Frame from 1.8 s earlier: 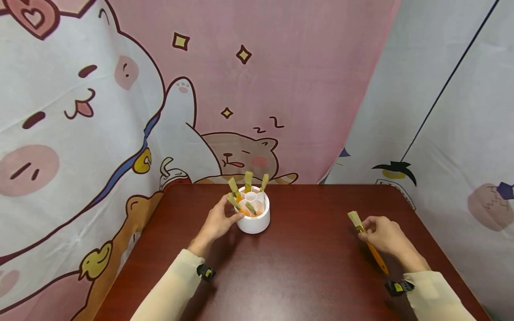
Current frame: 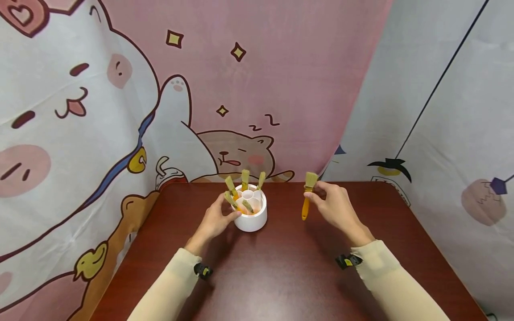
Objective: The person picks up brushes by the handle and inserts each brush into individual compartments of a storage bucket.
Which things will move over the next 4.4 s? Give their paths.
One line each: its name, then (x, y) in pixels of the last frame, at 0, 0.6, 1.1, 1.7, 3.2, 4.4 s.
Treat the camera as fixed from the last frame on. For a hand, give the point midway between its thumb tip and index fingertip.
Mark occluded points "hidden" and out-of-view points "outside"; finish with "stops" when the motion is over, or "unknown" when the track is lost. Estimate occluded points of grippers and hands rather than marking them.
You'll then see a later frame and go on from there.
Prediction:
orange-handled paintbrush: (308, 195) (289, 184) (277, 182) (266, 184) (258, 200) hidden
right hand: (312, 194) (296, 182) (284, 181) (273, 183) (263, 196) unknown

